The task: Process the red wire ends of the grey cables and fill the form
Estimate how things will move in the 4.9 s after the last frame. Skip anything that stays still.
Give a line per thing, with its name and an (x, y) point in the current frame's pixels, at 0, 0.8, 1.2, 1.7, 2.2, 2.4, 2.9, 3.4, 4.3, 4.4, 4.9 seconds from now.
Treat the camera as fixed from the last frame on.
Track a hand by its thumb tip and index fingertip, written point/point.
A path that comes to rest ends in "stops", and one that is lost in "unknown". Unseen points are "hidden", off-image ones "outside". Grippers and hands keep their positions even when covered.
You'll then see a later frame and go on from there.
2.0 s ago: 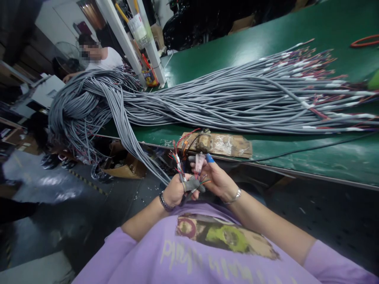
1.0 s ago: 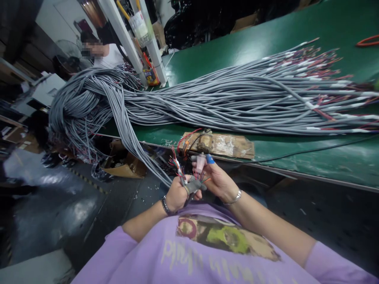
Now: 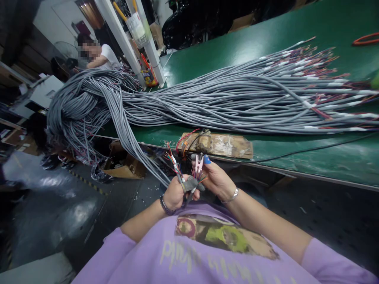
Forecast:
right hand: (200, 157)/(196, 160) (201, 159)/(196, 162) (201, 157)/(195, 163) (202, 154)/(195, 161) (204, 158)/(195, 163) (205, 158)/(201, 169) (202, 158)/(197, 161) (202, 155)/(195, 163) (200, 158)/(193, 162) (200, 158)/(191, 162) (210, 163)/(194, 172)

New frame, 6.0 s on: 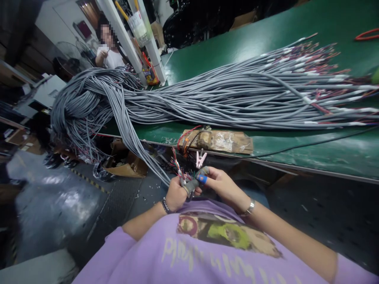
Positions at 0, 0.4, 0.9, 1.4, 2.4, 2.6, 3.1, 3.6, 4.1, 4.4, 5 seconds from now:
left hand: (201, 180)/(197, 186) (197, 176)/(194, 183) (196, 175)/(193, 184) (194, 174)/(191, 181) (207, 174)/(200, 184) (206, 175)/(199, 184) (200, 174)/(199, 182) (196, 170)/(196, 179) (199, 171)/(197, 180) (198, 170)/(198, 181) (195, 175)/(195, 184)

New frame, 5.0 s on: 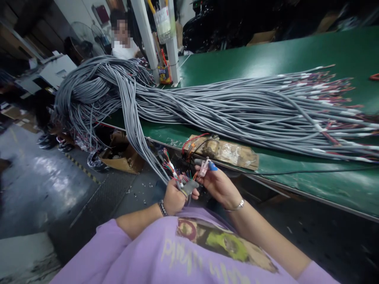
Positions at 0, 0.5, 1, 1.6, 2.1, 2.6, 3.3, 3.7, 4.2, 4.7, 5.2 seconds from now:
left hand: (198, 181)/(195, 190) (200, 177)/(194, 185) (202, 179)/(195, 185) (202, 182)/(194, 189) (206, 191)/(195, 194) (205, 189)/(195, 195) (199, 183)/(193, 193) (196, 180)/(193, 187) (207, 179)/(201, 188) (204, 182)/(199, 189) (201, 177)/(197, 184)
right hand: (208, 162)/(199, 163) (208, 162)/(204, 163) (205, 161)/(201, 163) (209, 173)/(196, 174) (195, 185)/(196, 187) (196, 184)/(198, 189) (198, 182)/(200, 187) (205, 180)/(205, 187) (210, 158)/(193, 168) (214, 157)/(198, 163) (208, 159)/(195, 165)

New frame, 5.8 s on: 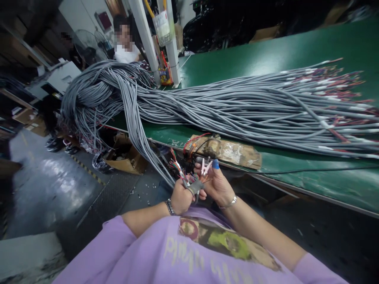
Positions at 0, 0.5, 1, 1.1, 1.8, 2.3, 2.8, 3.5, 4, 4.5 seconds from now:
bunch of grey cables with red wire ends: (148, 155) (147, 154) (149, 161) (149, 162) (147, 164) (146, 161) (146, 160) (144, 155) (144, 152) (145, 152)
left hand: (204, 179)/(200, 188) (205, 188)/(202, 186) (202, 203)/(203, 184) (204, 204)/(205, 184) (199, 192)/(201, 185) (205, 204)/(198, 204) (204, 196)/(196, 195) (200, 196)/(195, 200) (195, 182)/(191, 188) (200, 186)/(192, 190)
right hand: (213, 159)/(197, 163) (223, 169)/(215, 174) (195, 198)/(193, 197) (195, 197)/(194, 197) (201, 196)/(201, 194) (199, 195)/(202, 192) (200, 192)/(205, 194) (193, 187)/(195, 189) (199, 176)/(200, 182) (192, 182)/(196, 185)

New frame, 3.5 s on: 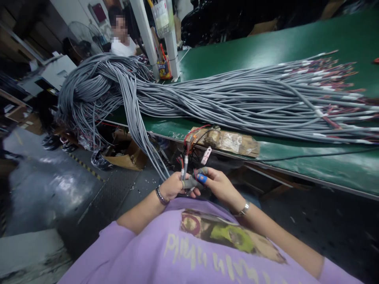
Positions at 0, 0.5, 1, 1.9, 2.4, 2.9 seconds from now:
left hand: (202, 184)/(196, 188) (196, 171)/(192, 177) (201, 175)/(193, 180) (202, 178)/(194, 181) (200, 173)/(195, 181) (205, 185)/(196, 187)
right hand: (195, 175)/(196, 179) (200, 165)/(201, 172) (193, 171)/(197, 175) (190, 173)/(195, 173) (193, 170)/(195, 175) (193, 171)/(199, 176)

